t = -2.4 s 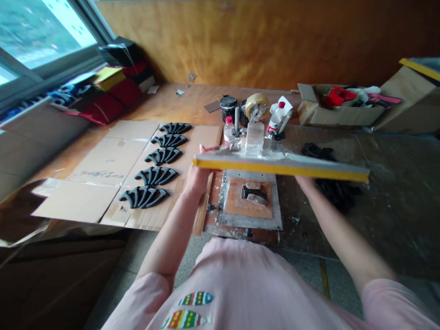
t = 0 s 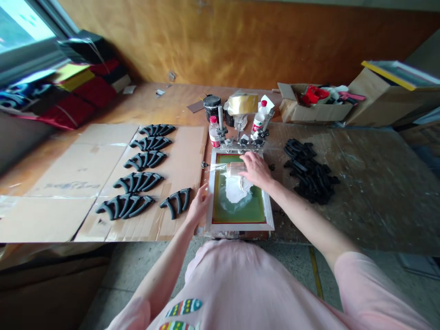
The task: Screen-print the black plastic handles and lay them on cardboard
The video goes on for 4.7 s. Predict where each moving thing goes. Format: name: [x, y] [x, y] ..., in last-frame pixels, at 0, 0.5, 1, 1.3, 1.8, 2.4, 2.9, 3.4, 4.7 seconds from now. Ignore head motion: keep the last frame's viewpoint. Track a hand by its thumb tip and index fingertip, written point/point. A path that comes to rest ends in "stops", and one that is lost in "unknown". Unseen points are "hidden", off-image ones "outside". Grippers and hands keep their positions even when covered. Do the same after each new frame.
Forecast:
yellow-edged printing screen frame: [239, 191] [238, 191] [240, 191] [253, 146] [241, 132] [241, 132] [250, 130] [241, 192] [241, 190]
small ink-covered squeegee: [236, 171] [236, 188] [240, 164] [242, 130] [242, 130] [242, 130] [242, 130] [242, 130] [241, 160]
black plastic handle: hidden hidden hidden [243, 192] [223, 203] [165, 210] [163, 212] stops
black plastic handle: hidden hidden hidden hidden hidden [305, 184] [243, 190] hidden hidden
left hand: [213, 195]/[209, 186] [213, 195]/[210, 189] [209, 189]/[208, 182] [188, 144]/[201, 147] [227, 200]/[231, 207] [171, 210]/[170, 221] [188, 141]/[197, 146] [206, 190]/[208, 186] [203, 185]/[207, 181]
right hand: [242, 172]/[242, 160] [243, 194]/[240, 195] [242, 163]/[241, 149] [264, 164]/[267, 165] [237, 203]/[237, 200] [300, 188]/[298, 180] [245, 187]/[252, 189] unknown

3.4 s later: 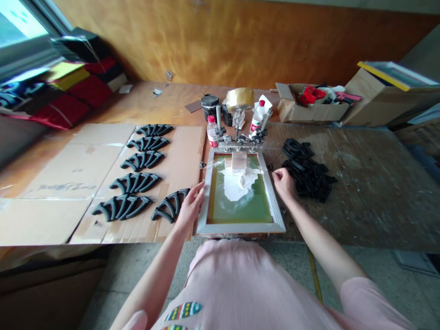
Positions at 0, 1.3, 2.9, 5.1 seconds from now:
yellow-edged printing screen frame: [239, 192] [239, 189] [248, 130] [248, 130]
small ink-covered squeegee: [239, 162] [240, 159] hidden [243, 126]

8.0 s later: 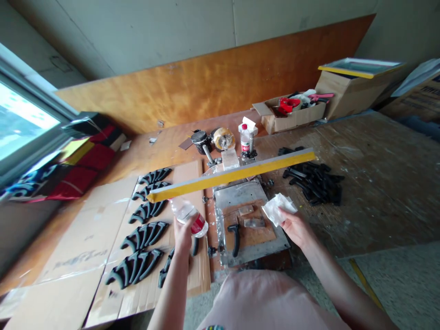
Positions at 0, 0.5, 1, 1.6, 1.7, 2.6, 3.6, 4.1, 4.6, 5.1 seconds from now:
black plastic handle: [236, 238] [236, 238] [236, 238] [249, 231] [251, 233] [250, 232] [259, 237] [261, 232] [256, 227] [273, 216]
clear bottle with red cap: [188, 216] [196, 184] [201, 162] stops
white wiping cloth: [278, 209] [286, 211] [278, 209] [258, 219] [257, 222] [248, 215] [256, 216] [281, 179] [256, 150] [256, 150]
right hand: [279, 208]/[279, 203] [287, 210]/[287, 208] [276, 207]/[277, 203] [260, 221]/[257, 219] [261, 224]/[257, 224] [248, 224]/[250, 220] [257, 223]/[260, 223] [275, 180]/[276, 180] [271, 156]/[274, 148] [283, 167]/[281, 156]

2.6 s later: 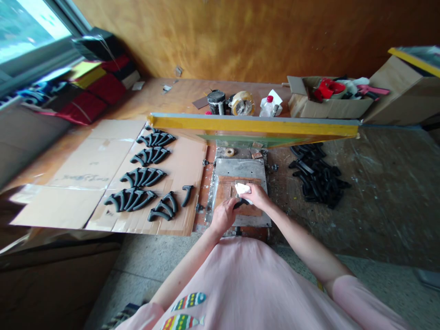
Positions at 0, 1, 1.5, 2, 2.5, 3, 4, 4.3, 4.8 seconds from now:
yellow-edged printing screen frame: [249, 131] [249, 131] [249, 131] [249, 131] [249, 131] [249, 131] [249, 131] [249, 131] [246, 142]
black plastic handle: [240, 203] [247, 208] [249, 205] [244, 202] [264, 197] [291, 200] [282, 204] stops
black plastic handle: hidden hidden hidden hidden [297, 149] [295, 166] [247, 186] [238, 190] [239, 191]
white wiping cloth: [243, 189] [251, 190] [287, 165] [272, 130] [272, 130] [272, 130] hidden hidden hidden
left hand: [237, 209]/[237, 207] [246, 214]/[244, 211] [249, 212]/[248, 209] [246, 207]/[244, 207] [264, 201]/[264, 200] [287, 203]/[287, 200] [204, 211]/[207, 209] [194, 203]/[197, 200] [176, 141]/[196, 146]
right hand: [240, 196]/[243, 193] [249, 196]/[253, 197] [281, 164]/[282, 165] [286, 141]/[292, 134] [294, 156]/[296, 145] [296, 171]/[295, 164] [245, 187]/[248, 184] [243, 191]/[241, 193] [236, 209]/[233, 201]

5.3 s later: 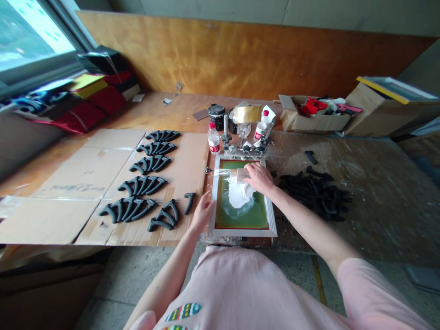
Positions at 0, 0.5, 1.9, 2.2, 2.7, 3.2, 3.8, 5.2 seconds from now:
yellow-edged printing screen frame: [241, 195] [241, 195] [256, 139] stops
small ink-covered squeegee: [242, 176] [240, 191] hidden hidden hidden hidden hidden [259, 155]
black plastic handle: [174, 210] [174, 210] [174, 210] [174, 210] [174, 210] [181, 205] [181, 205] [192, 134]
black plastic handle: [168, 217] [168, 217] [168, 217] [168, 217] [168, 217] [173, 210] [171, 209] [187, 134]
black plastic handle: [160, 224] [160, 224] [160, 224] [160, 224] [160, 224] [163, 216] [161, 216] [182, 135]
black plastic handle: [189, 202] [189, 202] [189, 202] [189, 202] [189, 202] [189, 202] [189, 202] [199, 133]
black plastic handle: hidden hidden [225, 206] [155, 229] [152, 226] [154, 224] [152, 225] [177, 137]
left hand: [216, 200]/[211, 193] [215, 200]/[213, 195] [230, 205]/[236, 212] [167, 223]/[174, 227] [159, 225]/[166, 235] [190, 210]/[178, 208] [188, 213]/[179, 213] [198, 145]/[193, 141]
right hand: [244, 179]/[244, 170] [246, 202]/[243, 203] [236, 206]/[237, 209] [250, 201]/[248, 202] [263, 198]/[263, 201] [266, 203]/[266, 204] [264, 202]/[265, 204] unknown

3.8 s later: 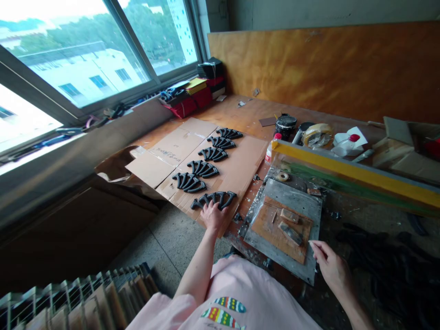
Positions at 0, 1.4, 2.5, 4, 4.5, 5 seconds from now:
yellow-edged printing screen frame: [347, 178] [347, 178] [347, 178] [284, 220] [289, 225] [330, 168]
small ink-covered squeegee: hidden [321, 184] hidden [279, 211] [293, 189] hidden
black plastic handle: [222, 198] [254, 137] hidden [260, 144] [260, 144] hidden
black plastic handle: [214, 198] [249, 136] hidden [256, 144] [256, 144] hidden
black plastic handle: [206, 200] [245, 135] hidden [251, 143] [251, 143] hidden
black plastic handle: [230, 199] [260, 138] hidden [267, 145] [267, 145] hidden
black plastic handle: [198, 204] [240, 138] hidden [247, 143] [247, 143] hidden
left hand: [226, 208]/[219, 204] [255, 151]/[252, 145] [256, 184]/[255, 182] [256, 211]/[254, 204] [258, 204]/[257, 198] [271, 177]/[274, 181]

